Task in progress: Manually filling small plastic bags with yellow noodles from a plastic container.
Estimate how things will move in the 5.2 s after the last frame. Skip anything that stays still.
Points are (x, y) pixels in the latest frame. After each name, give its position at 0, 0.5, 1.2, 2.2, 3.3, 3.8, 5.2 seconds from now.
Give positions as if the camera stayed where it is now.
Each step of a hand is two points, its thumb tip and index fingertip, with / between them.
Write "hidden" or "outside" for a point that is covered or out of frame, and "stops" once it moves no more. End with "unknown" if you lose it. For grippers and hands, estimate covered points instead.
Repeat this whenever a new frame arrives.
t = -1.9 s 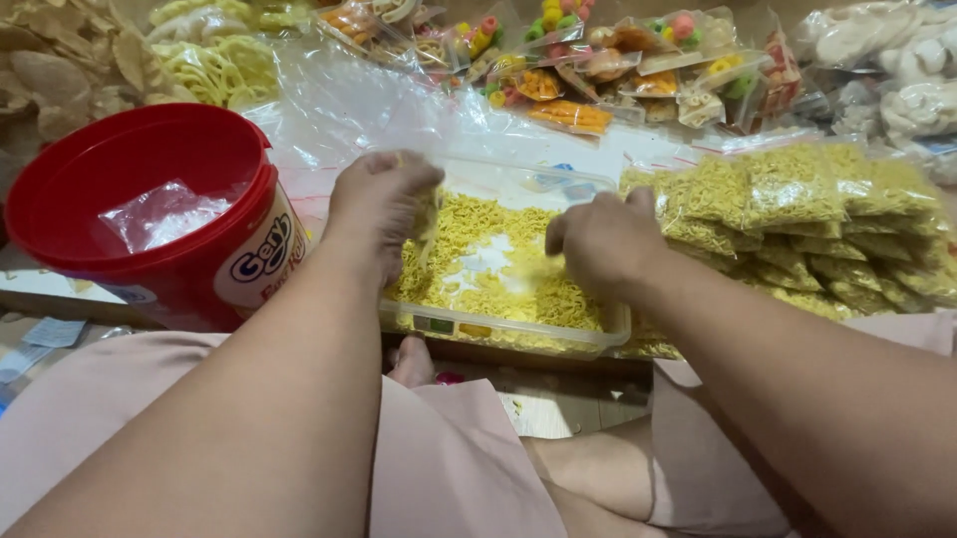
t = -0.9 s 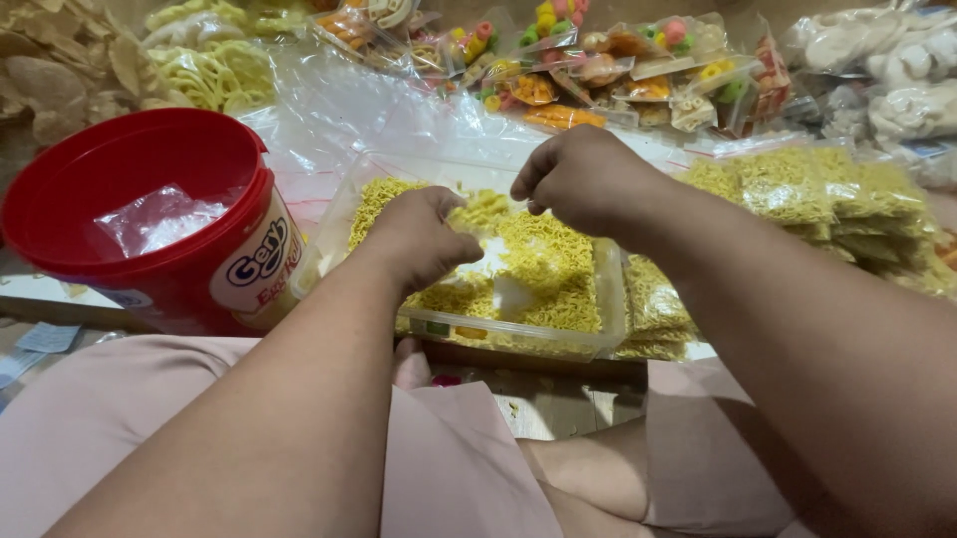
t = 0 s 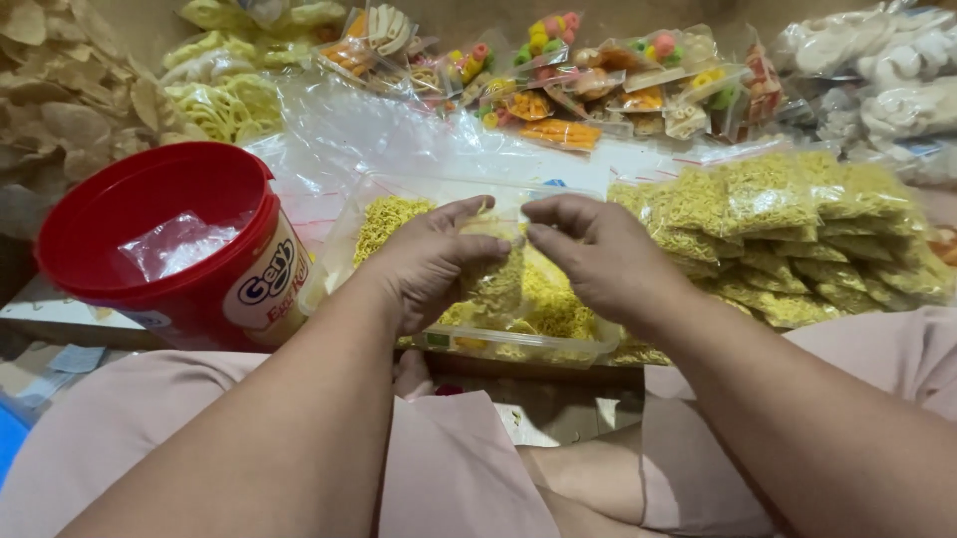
small clear zip bag of yellow noodles: (493, 269) (513, 270) (526, 252) (550, 264) (540, 283) stops
left hand: (516, 248)/(487, 202) (514, 237)/(502, 229) (504, 238)/(503, 226) (520, 245)/(522, 246) (524, 258)/(527, 252) (525, 262)/(527, 254) (518, 238)/(517, 238)
right hand: (539, 231)/(521, 215) (516, 248)/(527, 239) (566, 235)/(558, 220) (577, 231)/(568, 211) (572, 256)/(571, 236) (565, 259)/(563, 230) (575, 254)/(579, 220)

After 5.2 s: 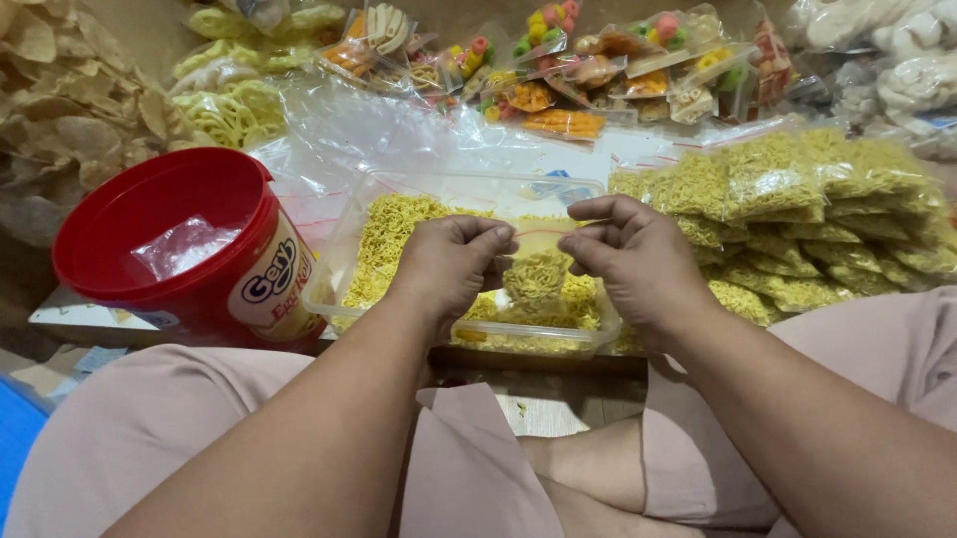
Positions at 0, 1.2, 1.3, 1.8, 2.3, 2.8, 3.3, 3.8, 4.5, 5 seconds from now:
small clear zip bag of yellow noodles: (535, 272) (533, 287) (533, 288) (534, 288) (529, 271) (522, 254) (533, 263) (629, 255) (651, 268) (668, 278)
left hand: (510, 231)/(510, 231) (528, 265)/(531, 260) (525, 261)/(529, 259) (528, 264)/(533, 261) (522, 247)/(524, 249) (517, 198)/(495, 221) (545, 224)/(521, 250) (495, 216)/(470, 231) (452, 211)/(445, 206) (199, 219)/(168, 219)
right hand: (567, 246)/(571, 211) (554, 253)/(546, 249) (554, 254)/(545, 250) (547, 251)/(539, 253) (556, 233)/(547, 238) (535, 248)/(549, 231) (553, 248)/(563, 206) (646, 245)/(643, 211) (619, 264)/(618, 252) (553, 288)/(544, 270)

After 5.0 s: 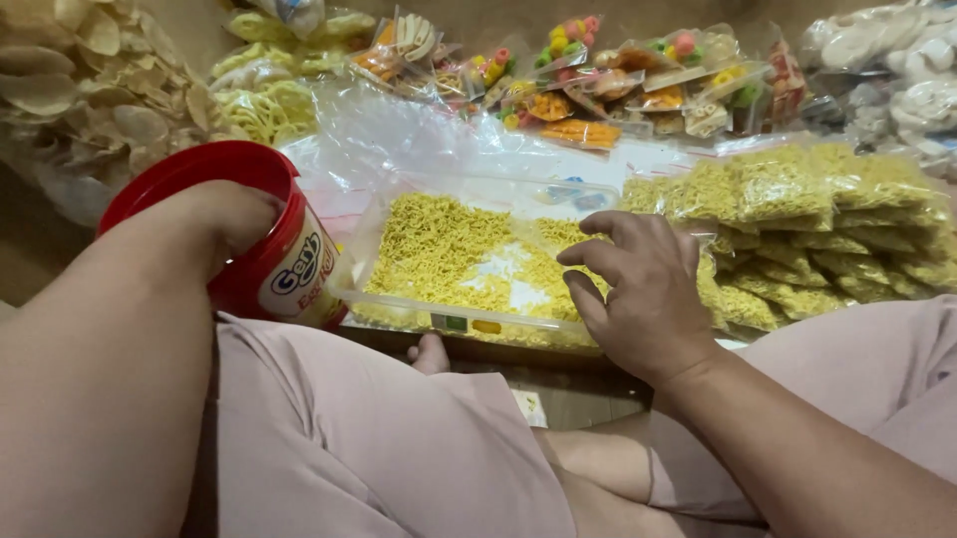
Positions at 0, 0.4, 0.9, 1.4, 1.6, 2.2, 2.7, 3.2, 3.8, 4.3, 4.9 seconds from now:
small clear zip bag of yellow noodles: hidden (266, 149) (509, 182) (509, 255) (517, 248) (512, 217) (523, 216) (509, 211) (497, 227) (491, 252) (456, 250)
left hand: (240, 204)/(211, 202) (258, 126)/(222, 96) (483, 160)/(485, 134) (485, 222)/(479, 220) (520, 272)/(501, 235) (492, 219)/(483, 222) (511, 187)/(480, 206) (528, 272)/(488, 231) (488, 219)/(469, 221) (518, 281)/(503, 220) (480, 278)/(441, 255)
right hand: (570, 282)/(563, 265) (569, 278)/(562, 268) (589, 176)/(538, 199) (541, 237)/(548, 229) (541, 240)/(549, 238) (537, 221)/(543, 228) (548, 221)/(548, 235) (548, 222)/(551, 234) (532, 239)/(550, 206) (503, 260)/(500, 270) (547, 252)/(530, 264)

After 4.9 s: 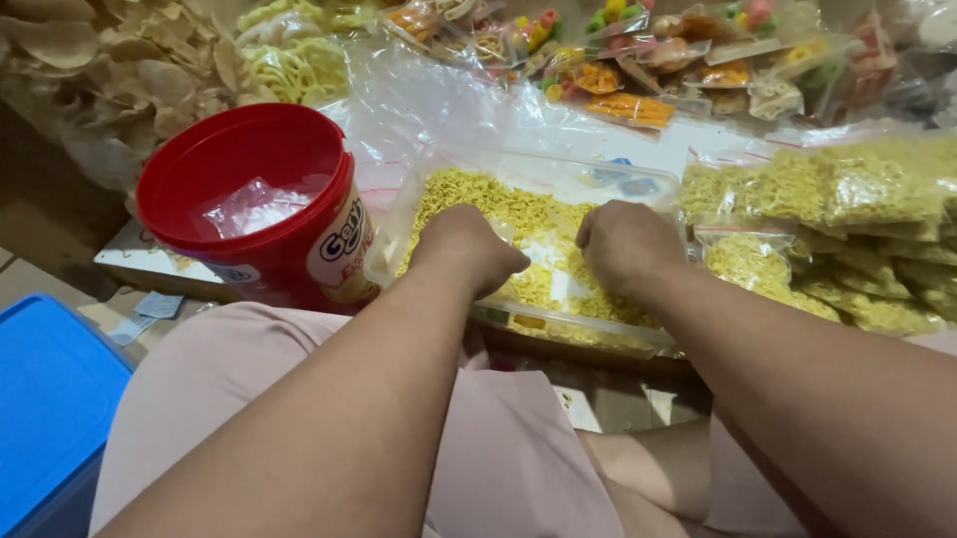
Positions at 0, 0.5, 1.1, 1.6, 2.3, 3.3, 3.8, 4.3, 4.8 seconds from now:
small clear zip bag of yellow noodles: (501, 236) (494, 238) (491, 250) (479, 225) hidden hidden (496, 226) (479, 216) (504, 258)
translucent plastic spoon: hidden (569, 282) (539, 252) (509, 224) (518, 186) (526, 271) (513, 211) (550, 229) (543, 231)
left hand: (526, 268)/(483, 240) (513, 265)/(473, 256) (497, 259)/(475, 244) (471, 238)/(464, 201) (475, 223)/(462, 194) (456, 233)/(456, 215) (505, 254)/(503, 199) (471, 241)/(474, 212) (490, 281)/(500, 260)
right hand: (597, 242)/(575, 252) (584, 219)/(570, 213) (512, 241)/(506, 248) (555, 207)/(542, 211) (574, 199)/(550, 183) (570, 278)/(555, 267) (561, 231)/(548, 212) (603, 215)/(577, 211) (575, 301)/(558, 298)

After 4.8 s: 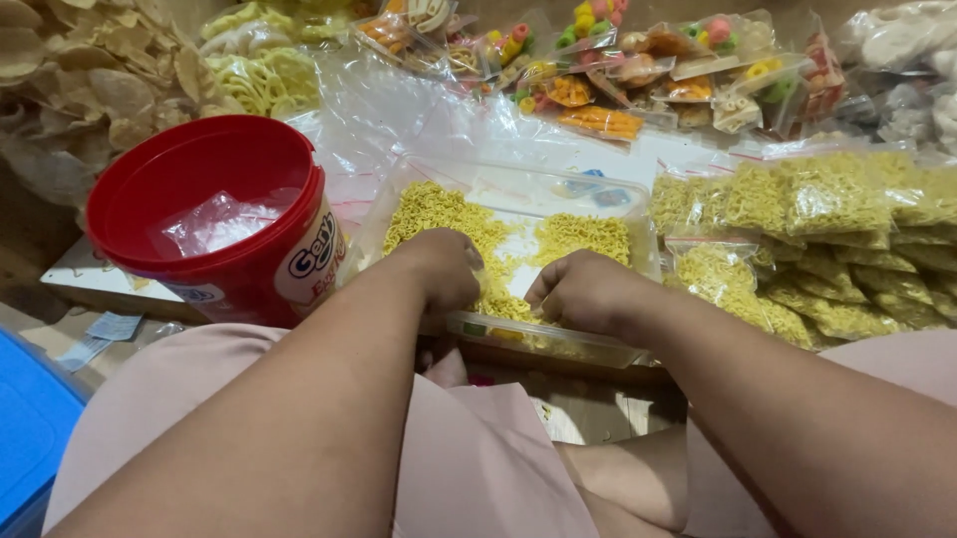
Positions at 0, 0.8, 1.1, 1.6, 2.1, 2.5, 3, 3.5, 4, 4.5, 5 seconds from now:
small clear zip bag of yellow noodles: (477, 269) (474, 256) (479, 243) (476, 253) (474, 262) (461, 234) (474, 245) (464, 230) (477, 245) (462, 240) (479, 234)
translucent plastic spoon: (514, 242) (502, 247) (485, 227) (541, 234) (523, 264) (509, 289) (491, 234) (522, 171) (514, 233) (507, 284) (490, 222)
left hand: (463, 292)/(473, 271) (462, 279)/(470, 245) (496, 260)/(491, 211) (432, 246)/(420, 230) (468, 290)/(468, 270) (443, 252)/(456, 227) (476, 268)/(485, 227) (479, 195)/(467, 164) (478, 267)/(482, 235) (446, 261)/(461, 234) (493, 260)/(490, 226)
right hand: (548, 310)/(531, 308) (554, 251)/(537, 245) (520, 239)/(501, 233) (585, 246)/(566, 234) (540, 307)/(522, 308) (564, 289)/(546, 281) (545, 240)/(531, 229) (572, 174)/(550, 149) (579, 307)/(559, 318) (570, 284)/(548, 281) (548, 228)/(529, 225)

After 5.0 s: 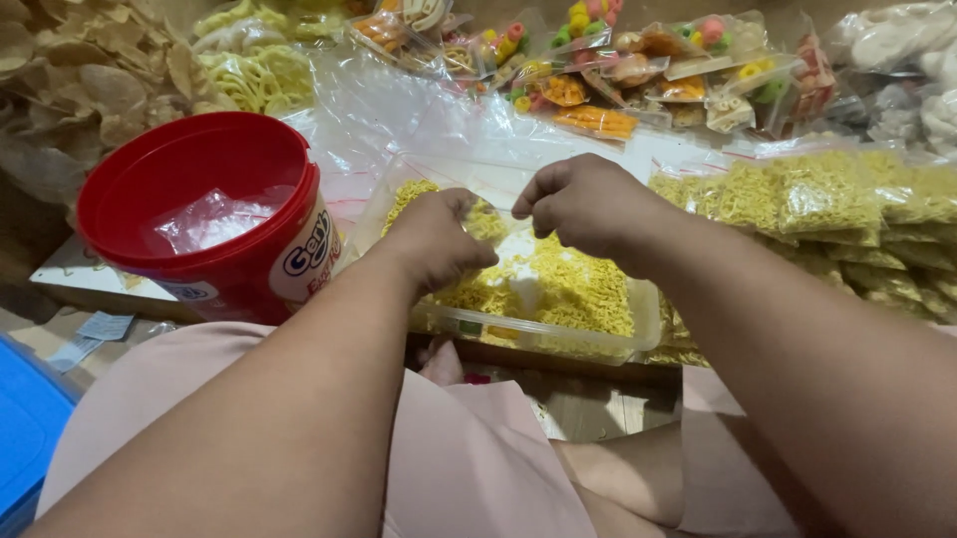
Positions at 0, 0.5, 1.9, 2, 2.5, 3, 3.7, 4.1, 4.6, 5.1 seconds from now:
small clear zip bag of yellow noodles: (474, 232) (480, 241) (532, 233) (539, 249) (576, 261) (572, 250) (564, 265) (570, 265) (571, 280) (569, 285)
translucent plastic spoon: (484, 220) (522, 196) hidden hidden hidden hidden hidden hidden hidden hidden
left hand: (488, 258)/(485, 224) (503, 251)/(497, 212) (504, 266)/(515, 244) (535, 260)/(534, 230) (569, 236)/(569, 233) (550, 225)/(556, 223) (547, 224)/(544, 220) (573, 226)/(561, 220) (565, 253)/(564, 249) (582, 259)/(574, 249)
right hand: (542, 225)/(523, 222) (583, 207)/(555, 194) (582, 210)/(566, 194) (582, 227)/(563, 213) (618, 239)/(605, 213) (622, 229)/(621, 193) (606, 234)/(598, 232) (606, 232)/(601, 233) (598, 241)/(594, 241) (592, 252)/(589, 252)

